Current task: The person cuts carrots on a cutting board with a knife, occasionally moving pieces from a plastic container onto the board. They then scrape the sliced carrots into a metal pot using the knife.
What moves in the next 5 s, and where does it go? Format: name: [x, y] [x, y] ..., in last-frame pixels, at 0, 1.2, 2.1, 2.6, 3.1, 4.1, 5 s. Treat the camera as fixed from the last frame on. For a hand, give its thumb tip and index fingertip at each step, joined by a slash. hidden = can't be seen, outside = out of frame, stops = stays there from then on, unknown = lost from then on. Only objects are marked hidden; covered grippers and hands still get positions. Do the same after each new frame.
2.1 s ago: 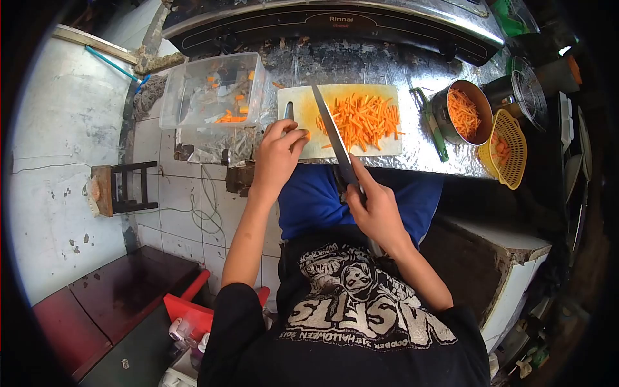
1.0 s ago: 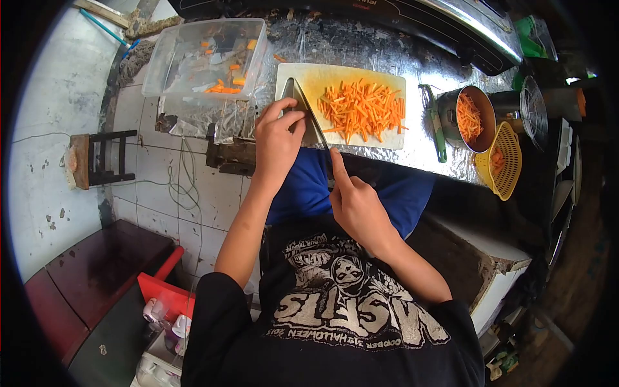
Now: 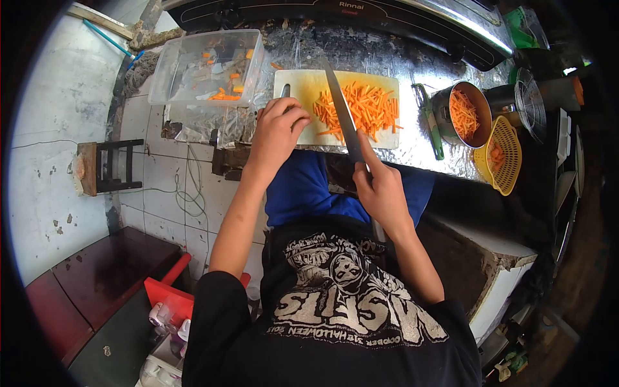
large kitchen knife: [350, 135] [383, 144] [392, 146] [397, 146] [394, 145] [389, 143] [385, 139]
small carrot slice: hidden [303, 106] [334, 103] hidden hidden hidden hidden
left hand: [307, 121]/[304, 113] [294, 107]/[298, 94] [329, 104]/[331, 97] [338, 101]/[344, 95] [351, 105]/[350, 97] [226, 58]/[226, 49] [244, 43]/[239, 46]
right hand: [358, 173]/[361, 132] [387, 174]/[392, 139] [396, 177]/[402, 143] [400, 175]/[407, 141] unknown

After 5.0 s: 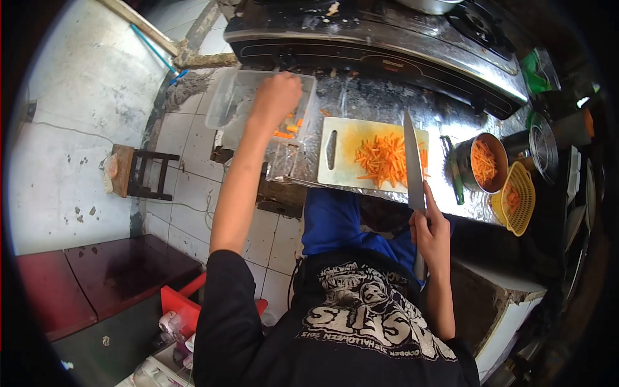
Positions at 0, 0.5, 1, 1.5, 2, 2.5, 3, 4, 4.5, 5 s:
large kitchen knife: [415, 186] [393, 192] [360, 179] [356, 186] [357, 186] [355, 165] [353, 173] [350, 168] [350, 151] [376, 167]
left hand: [299, 88]/[295, 90] [347, 173]/[345, 167] [344, 169]/[343, 157] [340, 170]/[339, 160] [339, 169]/[339, 160] [341, 168]/[341, 161] [340, 169]/[341, 163] [341, 169]/[341, 163] [343, 169]/[342, 162] [350, 167]/[352, 159]
right hand: [420, 215]/[425, 183] [398, 222]/[404, 188] [364, 224]/[372, 186] [362, 230]/[368, 193] [359, 231]/[367, 194] [356, 206]/[366, 172] [356, 214]/[363, 178] [353, 202]/[359, 167] [352, 182]/[358, 150] [377, 200]/[380, 168]

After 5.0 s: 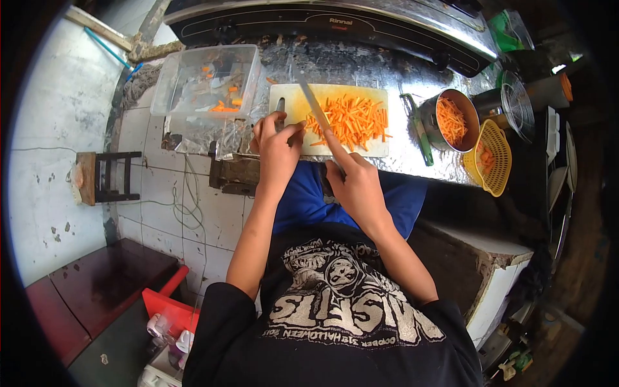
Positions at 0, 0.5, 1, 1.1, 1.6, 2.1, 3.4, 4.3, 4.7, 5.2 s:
large kitchen knife: [326, 130] [345, 137] [351, 141] [352, 141] [366, 135] [391, 141] [372, 144] [303, 137] [303, 125] [297, 123]
small carrot slice: [237, 102] [237, 102] hidden hidden hidden [238, 99] [294, 126] stops
left hand: [302, 135]/[302, 125] [307, 130]/[312, 118] [318, 126]/[340, 108] [312, 120]/[332, 100] [276, 104]/[285, 73] [232, 106]/[237, 92] [294, 131]/[292, 116] [290, 130]/[287, 122] stops
right hand: [332, 166]/[330, 130] [346, 172]/[342, 142] [351, 177]/[346, 148] [352, 178]/[347, 149] [367, 175]/[374, 144] [388, 174]/[397, 146] [372, 180]/[378, 150] [305, 183]/[315, 145] [305, 167]/[316, 129] [298, 162]/[310, 125]

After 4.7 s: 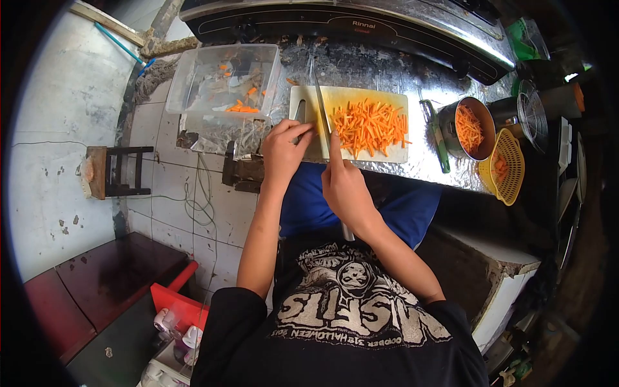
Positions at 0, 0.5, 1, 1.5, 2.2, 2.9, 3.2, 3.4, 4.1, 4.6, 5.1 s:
large kitchen knife: [325, 129] [318, 126] [320, 132] [320, 124] [316, 116] [359, 135] [361, 136] [364, 138] [382, 137] [383, 135] [400, 133]
left hand: [310, 133]/[308, 123] [308, 134]/[307, 124] [308, 133]/[307, 126] [308, 132]/[307, 124] [308, 133]/[307, 126] [327, 125]/[332, 113] [342, 135]/[360, 123] [343, 134]/[362, 119] [307, 120]/[313, 99] [313, 132]/[328, 109] [259, 73]/[263, 60]
right hand: [326, 171]/[338, 133] [319, 166]/[332, 129] [322, 172]/[333, 134] [325, 160]/[333, 125] [322, 150]/[329, 115] [356, 170]/[360, 136] [358, 172]/[357, 142] [359, 173]/[359, 144] [374, 171]/[380, 142] [380, 171]/[387, 142] [394, 167]/[402, 140]

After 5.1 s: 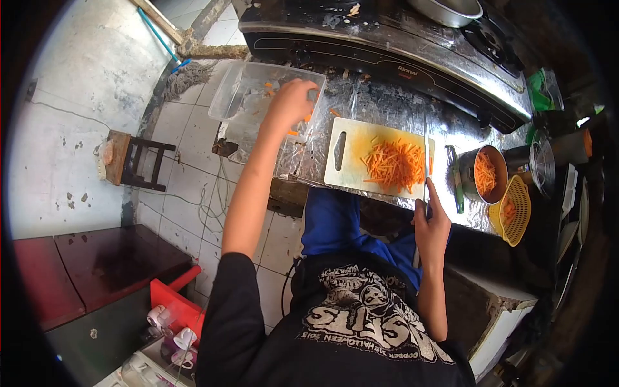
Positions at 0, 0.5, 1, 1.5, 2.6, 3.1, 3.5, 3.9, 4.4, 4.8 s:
large kitchen knife: [427, 174] [423, 176] [427, 176] [428, 182] [429, 189] [402, 187] [373, 180] [384, 180] [385, 179] [379, 181]
small carrot slice: [303, 107] [308, 100] [314, 92] [350, 141] [362, 161] [362, 159] [362, 153] [360, 156] [352, 161] [355, 158]
left hand: [307, 100]/[312, 87] [317, 107]/[323, 100] [310, 94]/[317, 91] [345, 142]/[343, 137] [352, 173]/[358, 161] [358, 164]/[360, 150] [356, 159]/[357, 147] [358, 158]/[356, 147] [345, 161]/[353, 154] [350, 164]/[352, 154]
right hand: [419, 204]/[429, 180] [417, 207]/[427, 182] [421, 210]/[431, 184] [420, 212]/[430, 189] [420, 219]/[429, 197] [398, 218]/[407, 190] [371, 215]/[383, 187] [381, 214]/[392, 186] [382, 214]/[393, 185] [377, 216]/[387, 187]

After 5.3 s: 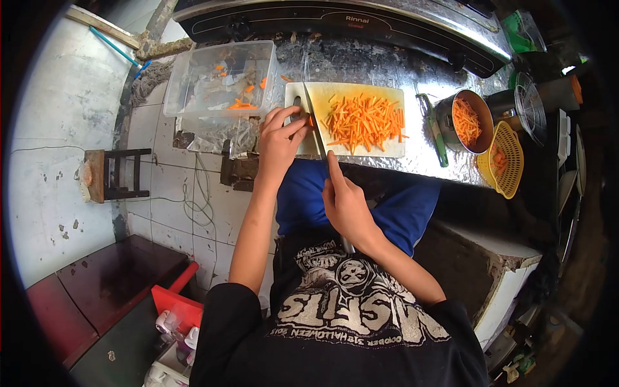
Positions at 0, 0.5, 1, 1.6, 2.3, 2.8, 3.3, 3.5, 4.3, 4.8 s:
large kitchen knife: [321, 145] [320, 144] [316, 126] [336, 132] [353, 138] [351, 138] [378, 142] [373, 134] [368, 132] [355, 151]
small carrot slice: hidden hidden hidden hidden hidden hidden [248, 91] [245, 84] [237, 63] [315, 123]
left hand: [304, 129]/[304, 118] [303, 131]/[304, 124] [304, 131]/[306, 122] [316, 129]/[315, 114] [325, 127]/[349, 114] [319, 126]/[344, 105] [237, 105]/[238, 86] [257, 95]/[264, 75] [248, 69]/[248, 64] [313, 129]/[311, 123]
right hand: [326, 187]/[334, 151] [324, 191]/[332, 153] [317, 165]/[327, 129] [335, 170]/[340, 136] [347, 175]/[347, 147] [349, 174]/[349, 144] [374, 177]/[380, 146] [371, 170]/[378, 139] [370, 167]/[374, 139] [361, 185]/[362, 153]

